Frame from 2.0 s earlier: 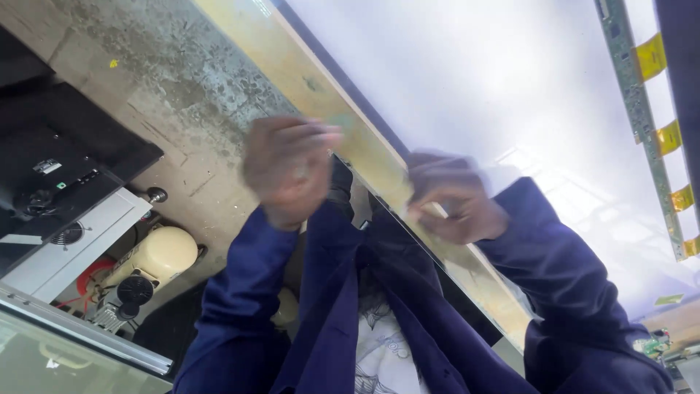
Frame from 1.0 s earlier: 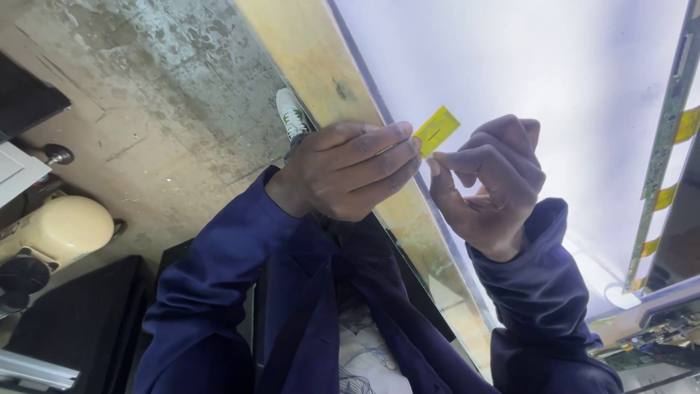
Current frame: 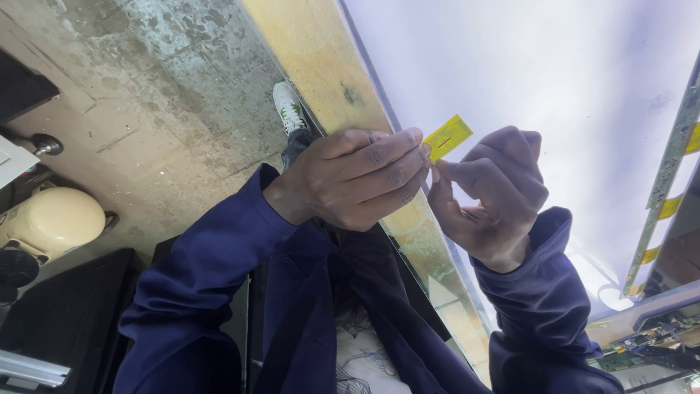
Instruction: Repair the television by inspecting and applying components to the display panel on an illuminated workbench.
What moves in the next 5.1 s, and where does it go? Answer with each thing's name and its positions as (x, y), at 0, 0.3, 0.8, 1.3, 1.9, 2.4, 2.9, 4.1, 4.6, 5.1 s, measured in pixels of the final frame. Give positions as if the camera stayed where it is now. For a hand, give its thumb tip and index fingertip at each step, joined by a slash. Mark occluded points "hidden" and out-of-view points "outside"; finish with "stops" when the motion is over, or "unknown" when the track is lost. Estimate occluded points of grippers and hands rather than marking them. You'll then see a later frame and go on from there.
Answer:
small yellow flexible chip film: (447, 137) (447, 136) (449, 138) (450, 136) (449, 146) (427, 158) (431, 149) (440, 142) (443, 139) (447, 137)
small white cotton wad: (433, 165) (434, 165) (432, 167) (434, 165) (518, 144) hidden outside (436, 168) (435, 169) (439, 161)
left hand: (412, 173)/(424, 162) (415, 169)/(423, 161) (416, 170)/(423, 163) (417, 168)/(423, 163) (404, 183)/(424, 171) (378, 183)/(404, 186) (385, 175)/(403, 182) (389, 172)/(418, 177) (406, 174)/(420, 174) (411, 180)/(421, 175)
right hand: (442, 159)/(446, 177) (444, 166)/(447, 182) (443, 165)/(445, 183) (448, 163)/(452, 182) (571, 136)/(567, 131) unknown

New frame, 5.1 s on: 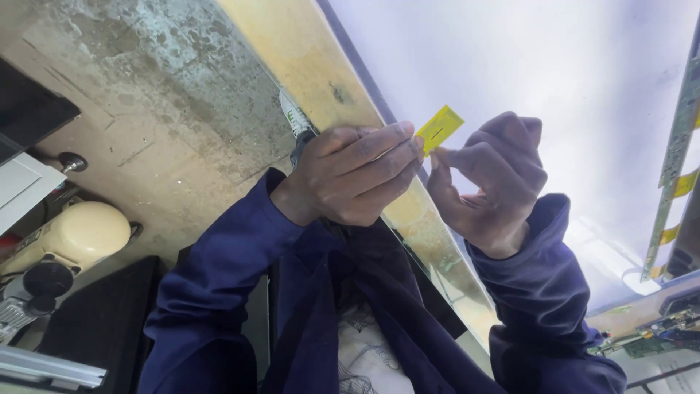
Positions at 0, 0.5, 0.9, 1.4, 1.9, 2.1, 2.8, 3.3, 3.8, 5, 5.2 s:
small white cotton wad: (434, 153) (432, 156) (441, 162) (445, 158) (445, 150) (442, 148) (460, 151) (460, 145) (452, 138) (461, 145) (458, 147)
left hand: (404, 172)/(417, 168) (410, 167)/(418, 164) (412, 159)/(422, 155) (411, 159)/(424, 154) (411, 160)/(426, 157) (415, 157)/(426, 155) (418, 156)/(427, 154) (413, 147)/(434, 147) (407, 152)/(434, 144) (410, 155)/(437, 144) (414, 154)/(438, 143)
right hand: (440, 153)/(442, 162) (447, 154)/(446, 165) (445, 157)/(449, 176) (450, 154)/(453, 173) (448, 148)/(451, 165) (451, 147)/(452, 164) (463, 148)/(466, 163) (462, 139)/(472, 156) (456, 135)/(460, 155) (463, 141)/(464, 160) (464, 142)/(467, 163)

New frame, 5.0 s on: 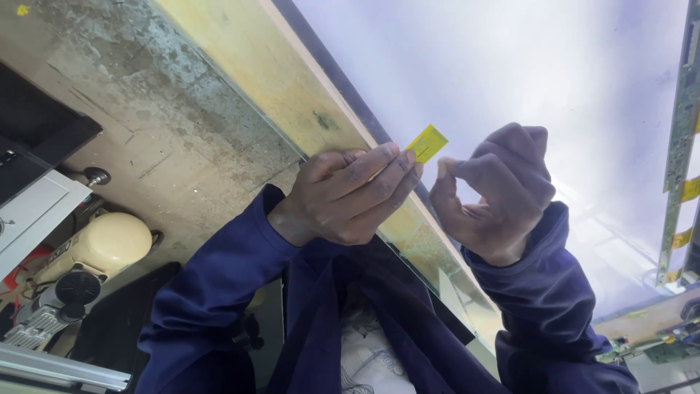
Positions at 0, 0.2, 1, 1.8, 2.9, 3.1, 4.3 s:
small white cotton wad: (444, 162) (441, 164) (453, 155) (460, 149) (441, 161) (440, 164) (421, 172)
left hand: (388, 178)/(417, 164) (392, 177)/(418, 163) (393, 176)/(419, 163) (396, 178)/(421, 163) (386, 183)/(417, 164) (389, 180)/(416, 166) (383, 186)/(395, 193)
right hand: (446, 158)/(447, 177) (447, 159)/(450, 179) (458, 151)/(460, 169) (461, 144)/(464, 168) (446, 154)/(450, 174) (444, 159)/(449, 179) (432, 171)/(434, 186)

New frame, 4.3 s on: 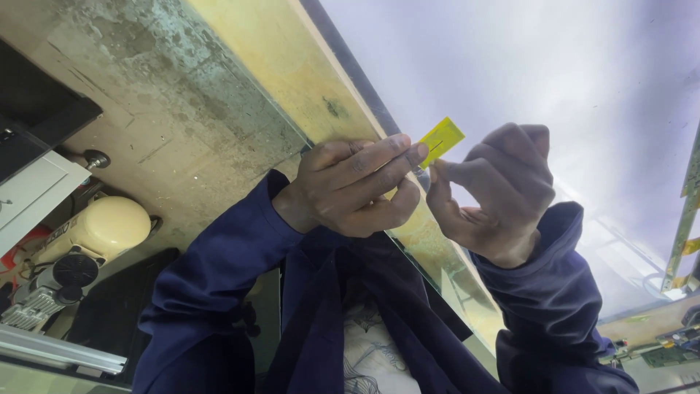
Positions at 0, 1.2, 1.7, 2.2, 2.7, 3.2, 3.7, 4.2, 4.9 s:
small white cotton wad: (433, 165) (432, 174) (434, 166) (436, 160) (442, 156) (452, 156) (461, 159) (465, 153) (461, 146)
left hand: (395, 179)/(406, 186) (408, 164)/(413, 168) (405, 167)/(415, 165) (407, 168)/(415, 169) (407, 167)/(419, 168) (407, 170)/(422, 166) stops
right hand: (444, 165)/(447, 180) (440, 170)/(441, 191) (440, 163)/(444, 184) (445, 157)/(448, 176) (451, 154)/(454, 171) (458, 153)/(462, 172) (458, 153)/(463, 174) (466, 149)/(469, 167) (466, 142)/(471, 161)

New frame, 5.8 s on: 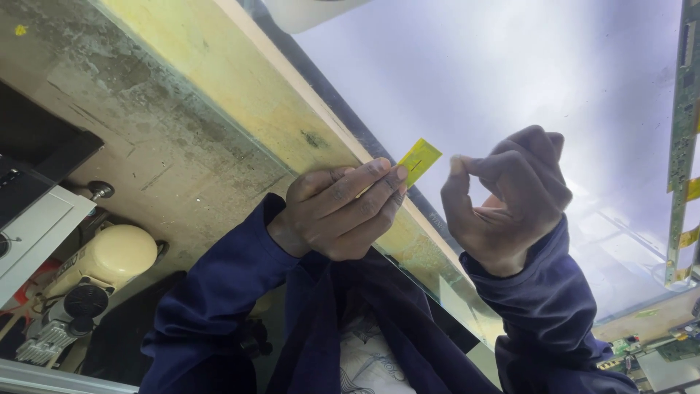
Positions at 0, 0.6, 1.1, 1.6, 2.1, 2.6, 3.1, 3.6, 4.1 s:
small yellow flexible chip film: (418, 161) (420, 162) (419, 160) (417, 164) (415, 161) (422, 176) (430, 196) stops
small white cotton wad: (457, 160) (430, 177) (424, 183) (420, 194) (424, 193) (477, 217) outside outside outside
left hand: (387, 193)/(402, 189) (389, 191)/(400, 190) (390, 191)/(397, 190) (389, 193)/(396, 191) (388, 193)/(394, 190) (350, 237)/(404, 235) outside unknown
right hand: (460, 155)/(464, 180) (437, 171)/(444, 191) (433, 180)/(439, 200) (426, 187)/(431, 209) (427, 189)/(434, 207) (473, 216)/(479, 223) (579, 333)/(580, 350) outside outside

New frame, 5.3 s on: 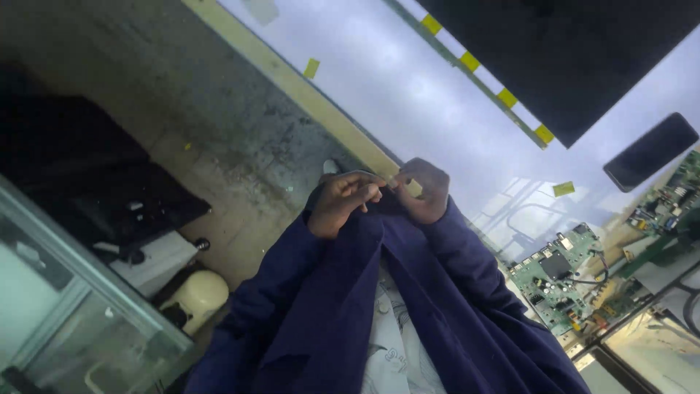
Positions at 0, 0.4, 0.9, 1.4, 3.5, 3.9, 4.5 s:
left hand: (374, 189)/(379, 187) (313, 161)/(323, 159) (373, 127)/(378, 131) (403, 174)/(407, 178) (395, 123)/(400, 122) (414, 115)/(414, 109) (406, 124)/(371, 45)
right hand: (388, 180)/(393, 182) (370, 132)/(376, 136) (428, 240)/(423, 241) (434, 259)/(433, 258) unknown

